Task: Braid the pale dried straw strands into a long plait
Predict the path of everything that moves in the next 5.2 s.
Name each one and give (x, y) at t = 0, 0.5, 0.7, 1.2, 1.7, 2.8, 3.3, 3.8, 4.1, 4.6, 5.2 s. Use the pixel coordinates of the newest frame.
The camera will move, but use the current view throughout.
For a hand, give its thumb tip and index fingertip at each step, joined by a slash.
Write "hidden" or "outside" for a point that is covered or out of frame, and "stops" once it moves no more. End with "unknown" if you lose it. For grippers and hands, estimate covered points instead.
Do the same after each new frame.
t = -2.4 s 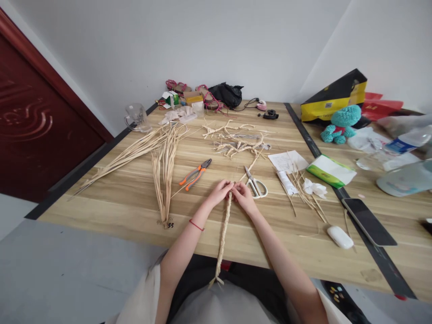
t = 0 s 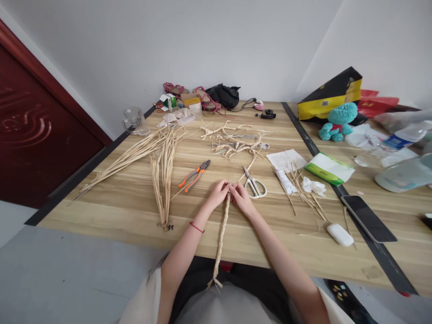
left hand: (232, 186)/(232, 188) (232, 186)/(232, 188) (232, 186)/(232, 188) (232, 186)/(232, 188) (231, 186)/(232, 188) (231, 186)/(232, 188) (231, 186)/(231, 188) (232, 185)/(232, 189) (229, 181)/(229, 185) (228, 180)/(227, 181) (228, 181)/(231, 179)

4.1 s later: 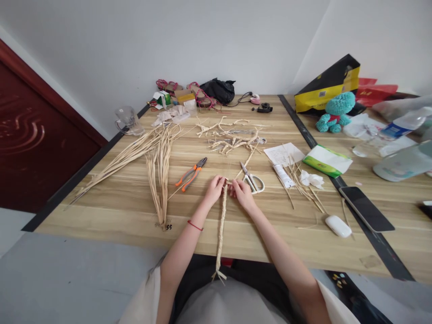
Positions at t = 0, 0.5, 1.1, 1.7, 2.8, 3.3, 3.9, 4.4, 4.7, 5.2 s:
left hand: (226, 178)/(226, 182) (225, 177)/(224, 178) (225, 179)/(228, 176) (230, 187)/(231, 177) (229, 185)/(229, 177) stops
right hand: (233, 181)/(232, 190) (226, 187)/(227, 195) (234, 180)/(234, 189) (236, 180)/(237, 188) (233, 183)/(234, 192) stops

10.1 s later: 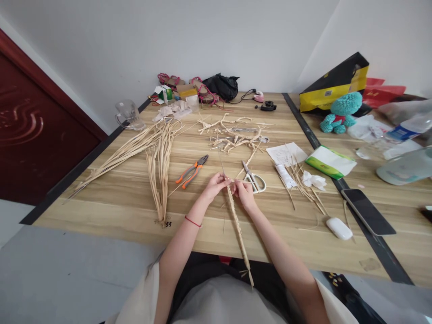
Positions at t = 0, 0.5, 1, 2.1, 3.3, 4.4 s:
pale braided straw plait: (238, 229) (238, 229) (246, 225) (251, 225) (250, 225) (253, 228)

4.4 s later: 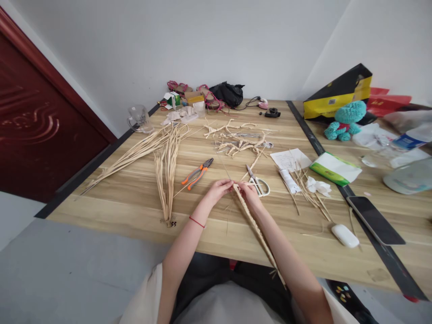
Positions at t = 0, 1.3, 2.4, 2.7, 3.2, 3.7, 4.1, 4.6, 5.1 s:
pale braided straw plait: (257, 230) (252, 228) (253, 224) (253, 225) (254, 224) (245, 224) (238, 228) (235, 227) (233, 230)
left hand: (234, 185)/(235, 184) (224, 173)/(227, 175) (232, 179)/(234, 176) (231, 180)/(234, 177) (230, 179)/(233, 177) (228, 176)/(232, 173) (230, 179)/(235, 176) (226, 176)/(227, 178) (231, 179)/(233, 182)
right hand: (239, 184)/(241, 191) (235, 185)/(237, 194) (237, 183)/(235, 185) (237, 185)/(235, 186) (239, 184)/(236, 185) (237, 186)/(235, 184) (236, 192)/(231, 187) (235, 192)/(229, 189) (233, 186)/(233, 195)

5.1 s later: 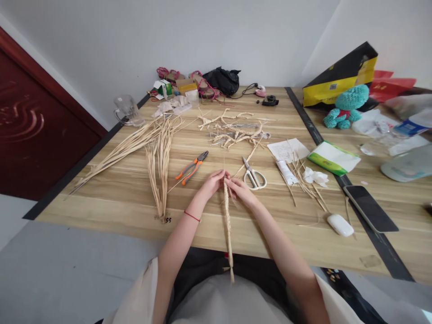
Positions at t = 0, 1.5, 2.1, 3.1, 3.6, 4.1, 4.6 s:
pale braided straw plait: (228, 225) (230, 225) (228, 226) (227, 224) (225, 223) (238, 220) (237, 218)
left hand: (226, 173)/(228, 176) (228, 181)/(231, 166) (225, 182)/(232, 168) (225, 176)/(229, 173) (226, 179)/(231, 171) (224, 179)/(228, 169) (221, 173)/(224, 171)

